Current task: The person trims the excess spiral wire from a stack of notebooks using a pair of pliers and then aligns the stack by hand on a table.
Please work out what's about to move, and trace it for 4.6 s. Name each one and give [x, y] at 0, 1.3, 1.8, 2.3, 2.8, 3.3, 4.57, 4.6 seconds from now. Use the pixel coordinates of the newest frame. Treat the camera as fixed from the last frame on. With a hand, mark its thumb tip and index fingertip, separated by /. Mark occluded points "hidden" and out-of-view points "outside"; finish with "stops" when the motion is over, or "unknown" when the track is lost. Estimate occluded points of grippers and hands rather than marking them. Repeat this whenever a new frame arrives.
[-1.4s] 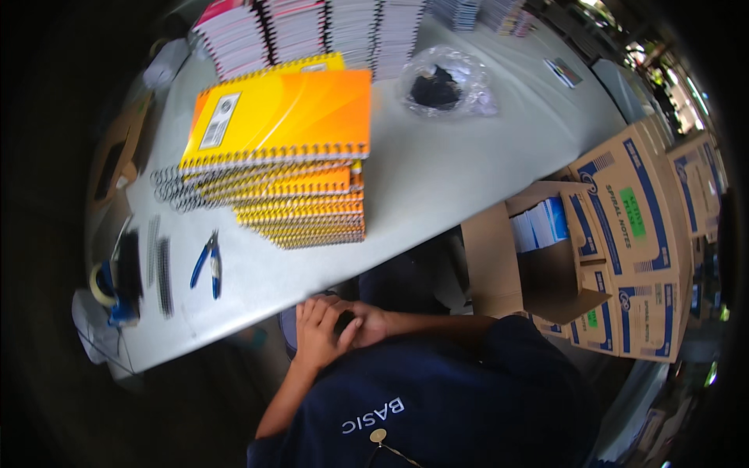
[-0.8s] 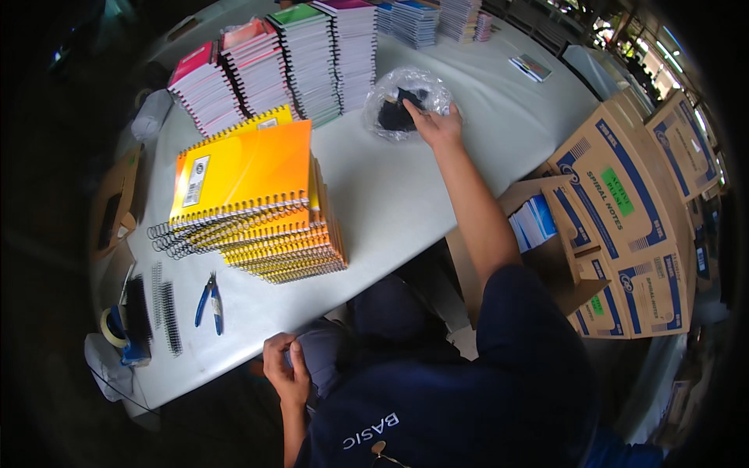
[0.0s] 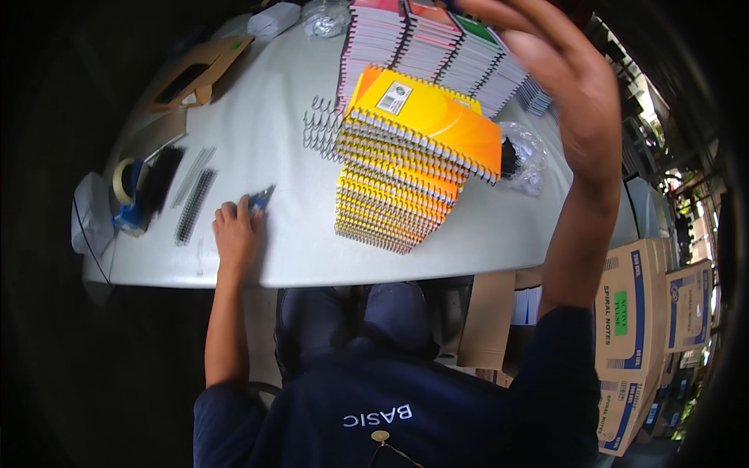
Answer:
blue-handled pliers: [259, 200] [351, 214] [356, 211] [355, 209] [362, 201] [365, 200] [346, 242] [342, 247]
left hand: [259, 214]/[245, 196] [325, 191]/[379, 199] [325, 193]/[384, 202] [321, 190]/[381, 204] [325, 178]/[390, 187] [333, 175]/[405, 183] [313, 232]/[370, 234] [306, 235]/[359, 237]
right hand: [530, 37]/outside [324, 156]/[324, 147] [323, 158]/[320, 149] [320, 152]/[316, 143] [304, 163]/[307, 156] [292, 164]/[296, 158] outside outside

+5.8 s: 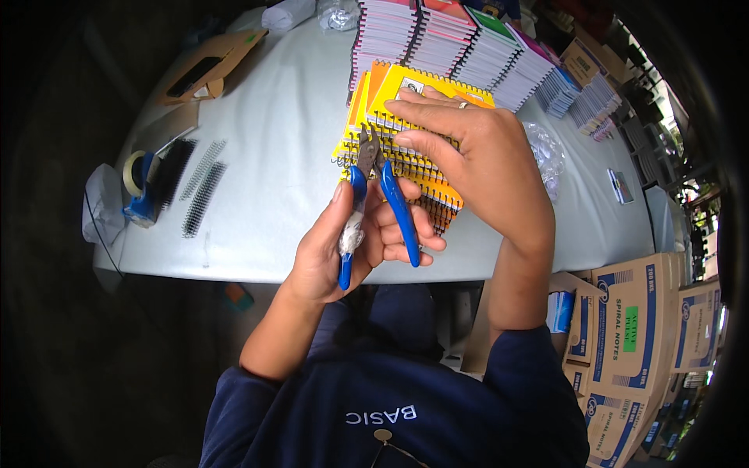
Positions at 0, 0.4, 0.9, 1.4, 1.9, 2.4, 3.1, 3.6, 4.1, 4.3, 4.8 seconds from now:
blue-handled pliers: [372, 199] [359, 182] [354, 187] [342, 196] [342, 225] [334, 224] [335, 204] [324, 223] [334, 224] [341, 208] [344, 231]
left hand: [329, 174]/[414, 189] [367, 187]/[360, 186] [364, 195]/[362, 198] [347, 201]/[354, 207] [305, 205]/[378, 219] [305, 198]/[377, 213] [344, 209]/[335, 204] [290, 202]/[354, 220] [303, 193]/[371, 215] [340, 213]/[354, 209] [327, 214]/[366, 221]
right hand: [413, 138]/[401, 105] [408, 148]/[401, 110] [411, 152]/[402, 111] [415, 160]/[403, 112] [415, 163]/[395, 109] [426, 167]/[396, 110] [424, 166]/[396, 112] [429, 164]/[400, 111] stops

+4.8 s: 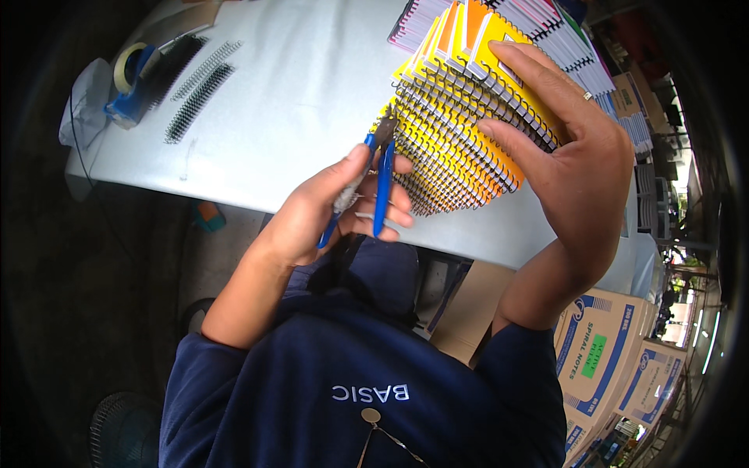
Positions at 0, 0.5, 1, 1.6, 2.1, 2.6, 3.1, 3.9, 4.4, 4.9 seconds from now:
blue-handled pliers: [372, 167] [367, 175] [368, 153] [364, 183] [358, 180] [352, 185] [360, 166] [351, 194] [359, 176] [354, 173]
left hand: [362, 141]/[397, 164] [351, 150]/[396, 175] [369, 163]/[377, 171] [341, 157]/[391, 180] [339, 152]/[393, 179] [334, 152]/[390, 182] [370, 177]/[350, 175] [343, 168]/[375, 192] [356, 182]/[364, 194] [360, 179]/[350, 172]

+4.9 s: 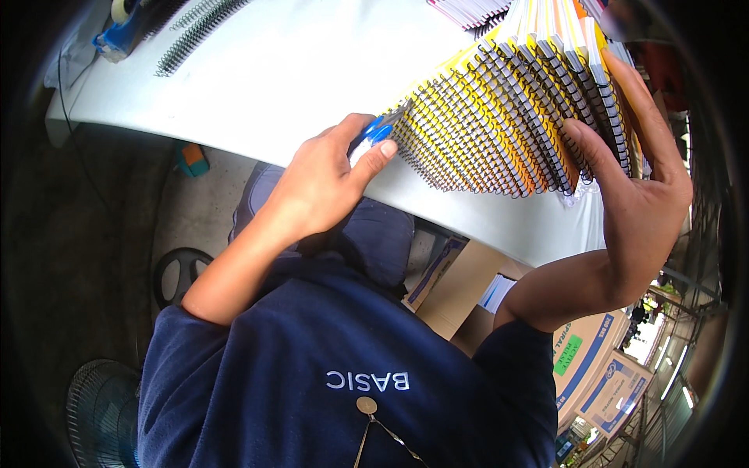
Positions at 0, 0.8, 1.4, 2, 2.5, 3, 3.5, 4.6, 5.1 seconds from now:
blue-handled pliers: [378, 130] [377, 139] [366, 164] [361, 161] [354, 161] [354, 163] [355, 167] [350, 163] [346, 160]
left hand: [387, 139]/[369, 128] [382, 136]/[387, 159] [358, 130]/[400, 171] [356, 129]/[397, 166] [349, 130]/[389, 162] [349, 133]/[384, 164] [353, 138]/[383, 168] [361, 133]/[377, 171] [344, 125]/[377, 166]

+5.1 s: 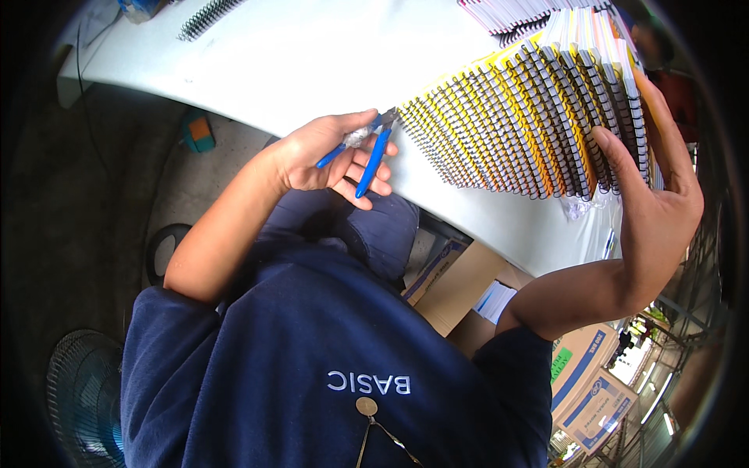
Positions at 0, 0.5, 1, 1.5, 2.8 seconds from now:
blue-handled pliers: [367, 143] [365, 138] [370, 145] [387, 127] [482, 90]
stack of yellow and orange spiral notebooks: [538, 112] [538, 112] [538, 112] [538, 112] [618, 146]
left hand: [369, 108]/[396, 153] [368, 104]/[397, 148] [371, 113]/[397, 158] [397, 136]/[359, 109] [590, 6]/[576, 4]
right hand: [607, 131]/[634, 82] [603, 128]/[630, 81] [606, 134]/[641, 94] [618, 135]/[651, 91] [650, 202]/[629, 123]

